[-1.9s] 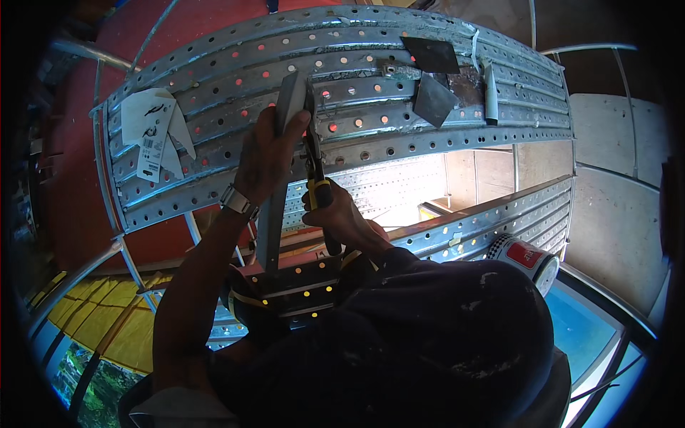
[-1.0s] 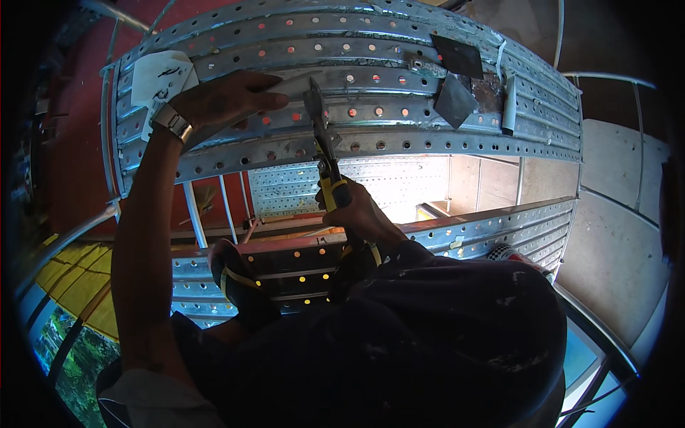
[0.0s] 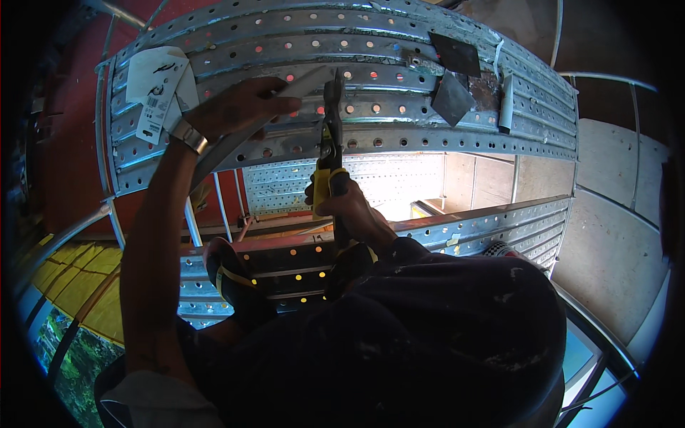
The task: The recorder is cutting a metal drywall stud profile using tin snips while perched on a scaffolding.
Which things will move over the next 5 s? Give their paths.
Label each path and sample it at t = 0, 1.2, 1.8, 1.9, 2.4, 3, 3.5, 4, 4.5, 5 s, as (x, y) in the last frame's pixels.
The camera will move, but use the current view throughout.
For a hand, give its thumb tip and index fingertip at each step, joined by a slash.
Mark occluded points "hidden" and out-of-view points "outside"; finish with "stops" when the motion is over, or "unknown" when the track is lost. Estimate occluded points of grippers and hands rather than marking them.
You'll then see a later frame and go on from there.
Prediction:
grey metal stud profile: (244, 128) (258, 132) (252, 125) stops
right hand: (315, 206)/(312, 186) (329, 205)/(323, 183) (331, 202)/(325, 179) (331, 204)/(326, 180) (331, 206)/(323, 182) (329, 206)/(322, 180) (330, 204)/(323, 179) (328, 208)/(320, 185) stops

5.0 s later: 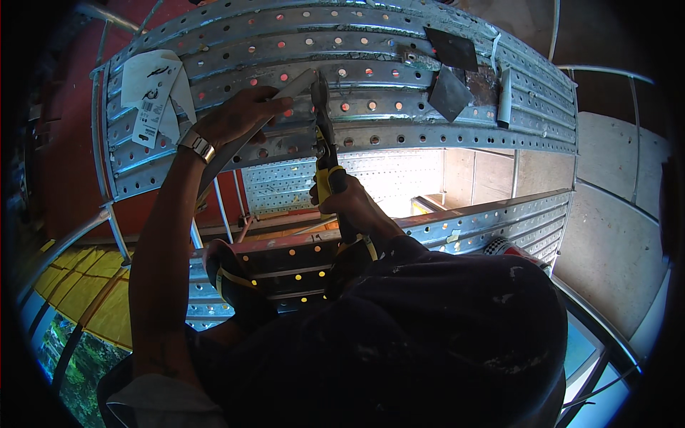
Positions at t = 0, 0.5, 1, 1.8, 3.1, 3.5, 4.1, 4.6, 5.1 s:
grey metal stud profile: (246, 131) (249, 137) (251, 135) (243, 121) (241, 125) (207, 118) (193, 120) (194, 119) (250, 126)
yellow and black tin snips: (327, 156) (331, 153) (331, 152) (330, 153) (329, 154) (333, 156) (315, 178) (315, 177) (320, 154)
left hand: (292, 97)/(281, 113) (295, 96)/(286, 113) (270, 86)/(285, 110) (287, 97)/(276, 99) (286, 98)/(276, 106) (258, 104)/(256, 100) (251, 115)/(248, 107) (256, 116)/(249, 110) (296, 97)/(283, 110)
right hand: (323, 208)/(316, 184) (323, 203)/(318, 180) (321, 202)/(318, 180) (325, 201)/(324, 179) (323, 201)/(322, 178) (332, 207)/(328, 181) (326, 225)/(323, 203) (325, 225)/(320, 204) (307, 195)/(311, 186)

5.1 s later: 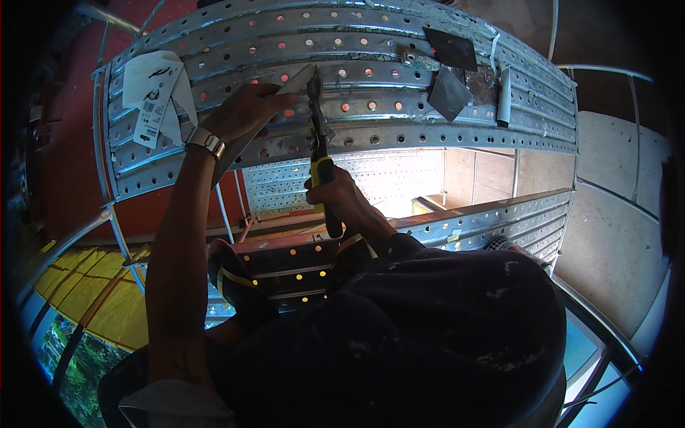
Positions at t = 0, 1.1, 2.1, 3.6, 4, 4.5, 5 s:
grey metal stud profile: (252, 126) (250, 129) (188, 131) (204, 129) stops
yellow and black tin snips: (321, 154) (324, 158) (316, 180) (320, 172) (323, 173) stops
left hand: (297, 98)/(284, 111) (294, 101)/(281, 115) (246, 128)/(243, 110) (258, 123)/(253, 110) (260, 121)/(258, 112) stops
right hand: (308, 195)/(313, 186) (314, 196)/(320, 187) (330, 224)/(329, 205) (329, 223)/(322, 203) (332, 224)/(324, 204) (329, 213)/(328, 195) (330, 215)/(329, 197)

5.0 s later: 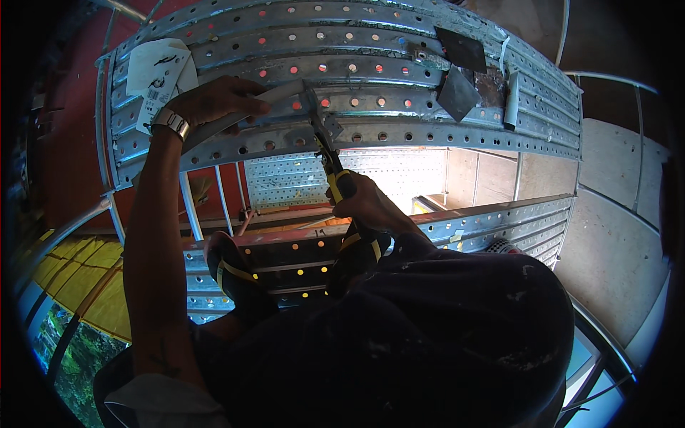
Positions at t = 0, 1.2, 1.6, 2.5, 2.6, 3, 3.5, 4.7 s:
grey metal stud profile: (214, 121) (217, 122) (216, 123) (223, 126) (221, 126) (230, 126) (241, 119) (268, 120)
yellow and black tin snips: (332, 164) (332, 164) (332, 165) (332, 166) (334, 166) (335, 166) (339, 163) (327, 150)
left hand: (270, 109)/(267, 101) (274, 111)/(268, 108) (274, 110)/(265, 111) (278, 114)/(275, 100) (278, 116)/(274, 100) (283, 118)/(281, 101) (258, 86)/(270, 94) (286, 126)/(288, 81)
right hand: (335, 211)/(334, 192) (334, 211)/(331, 191) (334, 213)/(328, 194) (325, 203)/(330, 195) (325, 199)/(333, 194) (323, 196)/(336, 192) (330, 198)/(339, 190) (322, 188)/(329, 180)

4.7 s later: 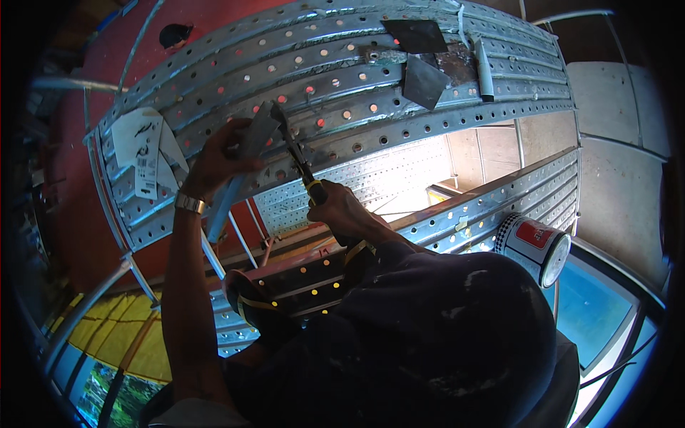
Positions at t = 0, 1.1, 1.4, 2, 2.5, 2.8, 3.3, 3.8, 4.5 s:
grey metal stud profile: (243, 164) (170, 112) (173, 112) (176, 118) (182, 121) (178, 117) (192, 110) (190, 119) (184, 119)
yellow and black tin snips: (307, 175) (318, 193) (317, 199) (317, 203) (314, 212) (312, 211) (310, 206) (310, 210) (306, 213)
left hand: (260, 165)/(252, 122) (195, 134)/(211, 104) (197, 131)/(215, 111) (198, 138)/(216, 122) (205, 142)/(223, 121) (176, 112)/(173, 81) (151, 77)/(177, 80) (192, 89)/(184, 93) (186, 91)/(182, 84)
right hand: (310, 213)/(317, 202) (343, 245)/(333, 222) (345, 249)/(333, 225) (342, 259)/(325, 229) (332, 263)/(331, 244) (330, 263)/(332, 246) (328, 257)/(327, 238) (326, 261)/(322, 234) (327, 260)/(323, 233)

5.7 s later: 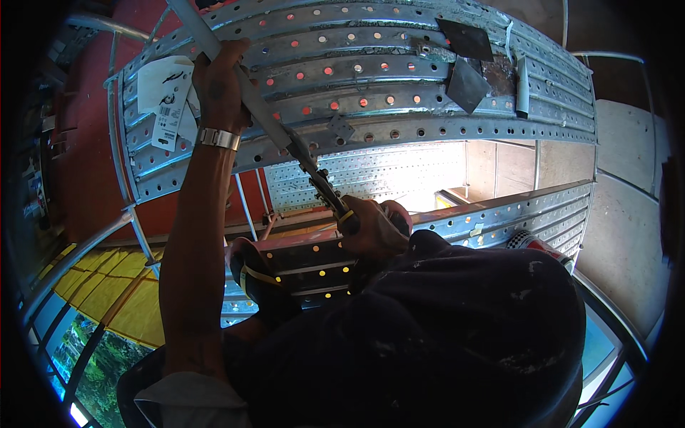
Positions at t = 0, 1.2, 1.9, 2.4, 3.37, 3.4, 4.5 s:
grey metal stud profile: (236, 75) (245, 80) (240, 78) (245, 79) (243, 79) (243, 78) (256, 80)
yellow and black tin snips: (326, 192) (324, 191) (319, 190) (318, 189) (321, 182) (322, 183) (312, 190)
left hand: (247, 40)/(234, 50) (257, 43)/(244, 51) (255, 45)/(244, 51) (260, 48)/(248, 54) (259, 45)/(245, 52) (259, 43)/(247, 51) (271, 49)/(257, 56)
right hand: (338, 236)/(343, 219) (336, 235)/(340, 221) (326, 243)/(323, 207) (328, 235)/(324, 215) (337, 234)/(326, 203) (338, 234)/(327, 203) (312, 233)/(314, 225)

